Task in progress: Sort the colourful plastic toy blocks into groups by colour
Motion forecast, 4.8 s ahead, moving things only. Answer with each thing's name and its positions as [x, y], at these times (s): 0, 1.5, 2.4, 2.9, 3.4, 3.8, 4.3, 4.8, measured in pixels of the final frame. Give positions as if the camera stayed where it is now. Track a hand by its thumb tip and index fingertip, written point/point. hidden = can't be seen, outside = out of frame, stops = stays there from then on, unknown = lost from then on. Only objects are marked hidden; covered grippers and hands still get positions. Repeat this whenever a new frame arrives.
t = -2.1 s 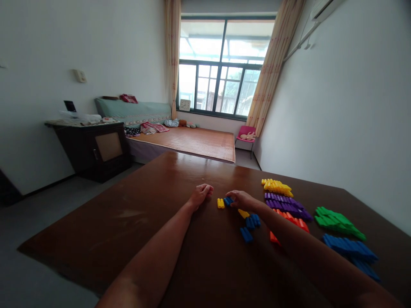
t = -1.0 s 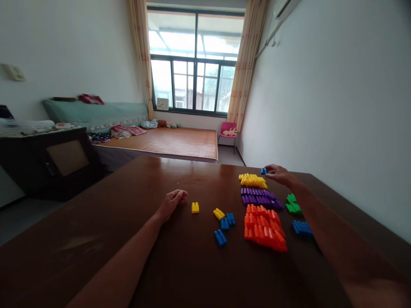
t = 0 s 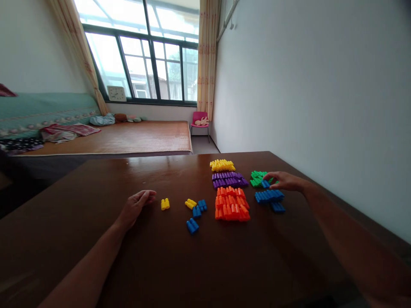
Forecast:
yellow toy block: [165, 204] [168, 208] [220, 160] hidden hidden hidden hidden hidden
yellow toy block: [191, 204] [191, 204] [191, 204] [191, 204] [194, 189] [227, 157] hidden hidden
right hand: [269, 189]/[263, 181] [169, 209]/[161, 201] [221, 163]/[217, 159] [201, 176]/[200, 176] [195, 191]/[192, 188] [225, 158]/[226, 157] [224, 157]/[226, 160] [207, 211]/[195, 212]

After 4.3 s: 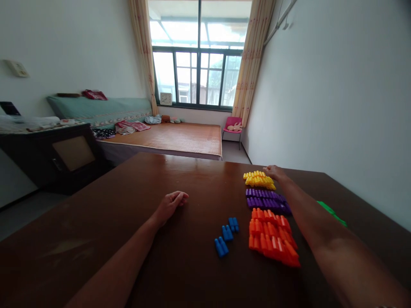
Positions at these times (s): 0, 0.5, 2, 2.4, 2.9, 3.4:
blue toy block: [227, 233] [227, 233] [225, 235] [268, 225] hidden hidden
right hand: [263, 169]/[265, 173] [240, 231]/[226, 227] [234, 237]/[228, 232] [269, 231]/[268, 221] [348, 257]/[355, 258] [219, 259]/[217, 242]

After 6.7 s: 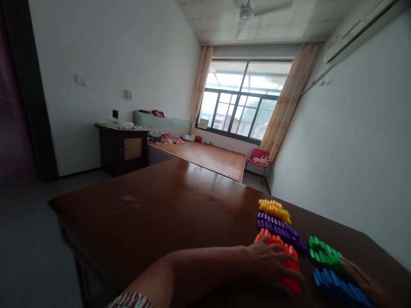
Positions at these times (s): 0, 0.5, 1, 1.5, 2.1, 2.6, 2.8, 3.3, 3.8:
bunch of orange toy blocks: [279, 257] [270, 252] [251, 241] [230, 225] [212, 210] [200, 201] [195, 201] stops
bunch of blue toy blocks: [339, 287] [313, 278] [284, 264] [254, 246] [228, 231] [216, 221] [210, 217] [208, 219] [210, 209]
bunch of green toy blocks: [326, 256] [310, 247] [296, 240] [261, 231] [233, 213] [220, 200] [211, 198] [211, 201] [212, 198]
bunch of purple toy blocks: [281, 230] [281, 230] [262, 217] [259, 216] [253, 215] stops
left hand: [294, 297]/[305, 281] [280, 290]/[291, 275] [254, 274]/[262, 258] [228, 248]/[236, 244] [208, 230]/[213, 223] [200, 204]/[204, 205] [195, 192]/[201, 193] [185, 180]/[188, 178] [191, 186]/[194, 190]
right hand: [350, 270]/[342, 263] [324, 260]/[320, 256] [293, 247]/[291, 245] [263, 232]/[262, 232] [235, 213]/[235, 213] [218, 199]/[220, 196] [211, 195]/[212, 191] [228, 273]/[227, 227] [208, 216]/[211, 206]

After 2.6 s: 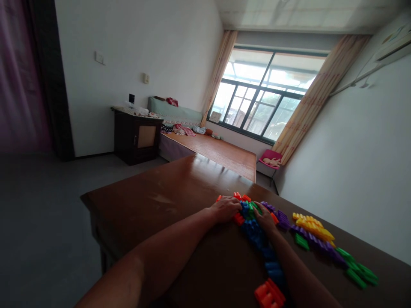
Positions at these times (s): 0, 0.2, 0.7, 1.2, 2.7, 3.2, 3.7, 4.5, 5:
bunch of orange toy blocks: [238, 209] [232, 208] [227, 204] [227, 205] [225, 203] [222, 209] [218, 208] [215, 214] [213, 223]
bunch of blue toy blocks: [256, 233] [250, 229] [256, 235] [250, 220] [241, 210] [230, 222] [224, 221] hidden hidden
bunch of green toy blocks: [254, 208] [246, 205] [253, 211] [252, 207] [250, 205] [241, 198] [239, 195] hidden hidden
bunch of purple toy blocks: [308, 237] [312, 237] [312, 237] [312, 237] [282, 227] [277, 242] [271, 244] [269, 254] [269, 257]
bunch of yellow toy blocks: [313, 228] [313, 228] [313, 228] [313, 228] [285, 221] [248, 222] [246, 221] [240, 219] [235, 226]
left hand: [239, 213]/[242, 213] [232, 198]/[237, 199] [218, 182]/[220, 179] [226, 190]/[227, 193] [227, 188]/[224, 191] [229, 190]/[226, 191] [226, 189]/[224, 190] stops
right hand: [253, 207]/[252, 203] [248, 203]/[246, 197] [292, 307]/[275, 245] [249, 228]/[249, 215] [282, 216]/[284, 214] [250, 206]/[247, 195] unknown

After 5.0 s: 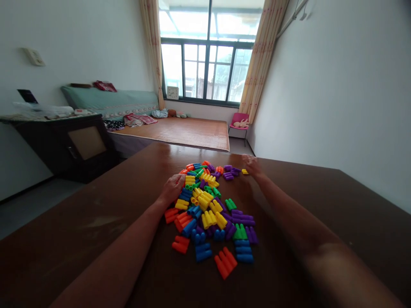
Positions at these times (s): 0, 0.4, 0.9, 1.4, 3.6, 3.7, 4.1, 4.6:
pile of mixed-colour toy blocks: [209, 210] [208, 210] [208, 210] [214, 212] [221, 212] [222, 212] [221, 211] [232, 214]
left hand: [184, 176]/[187, 177] [185, 177]/[187, 177] [188, 178]/[191, 177] [210, 175]/[209, 176] unknown
right hand: [242, 155]/[237, 156] [227, 174]/[229, 172] [243, 194]/[239, 188] [240, 221]/[236, 191] [259, 189]/[254, 189] [259, 188]/[253, 188] [258, 189]/[252, 189] [262, 188]/[256, 187]

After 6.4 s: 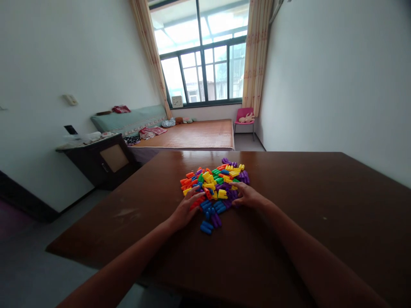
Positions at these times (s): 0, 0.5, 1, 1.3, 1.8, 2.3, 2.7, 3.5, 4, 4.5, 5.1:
yellow toy block: hidden hidden hidden hidden hidden hidden [239, 168] [239, 168] [235, 169] [266, 169] hidden
left hand: [200, 206]/[205, 193] [219, 187]/[225, 180] [221, 223]/[229, 214] [211, 197]/[217, 190] [178, 170]/[182, 170] [182, 172]/[187, 174] [184, 171]/[188, 174] stops
right hand: [234, 202]/[229, 185] [236, 182]/[233, 175] [250, 180]/[247, 174] [247, 185]/[245, 176] [249, 182]/[248, 173] [245, 184]/[244, 181] [243, 182]/[242, 177] [245, 181]/[244, 179] [231, 172]/[235, 169] [269, 172]/[265, 168] [251, 167]/[247, 164]

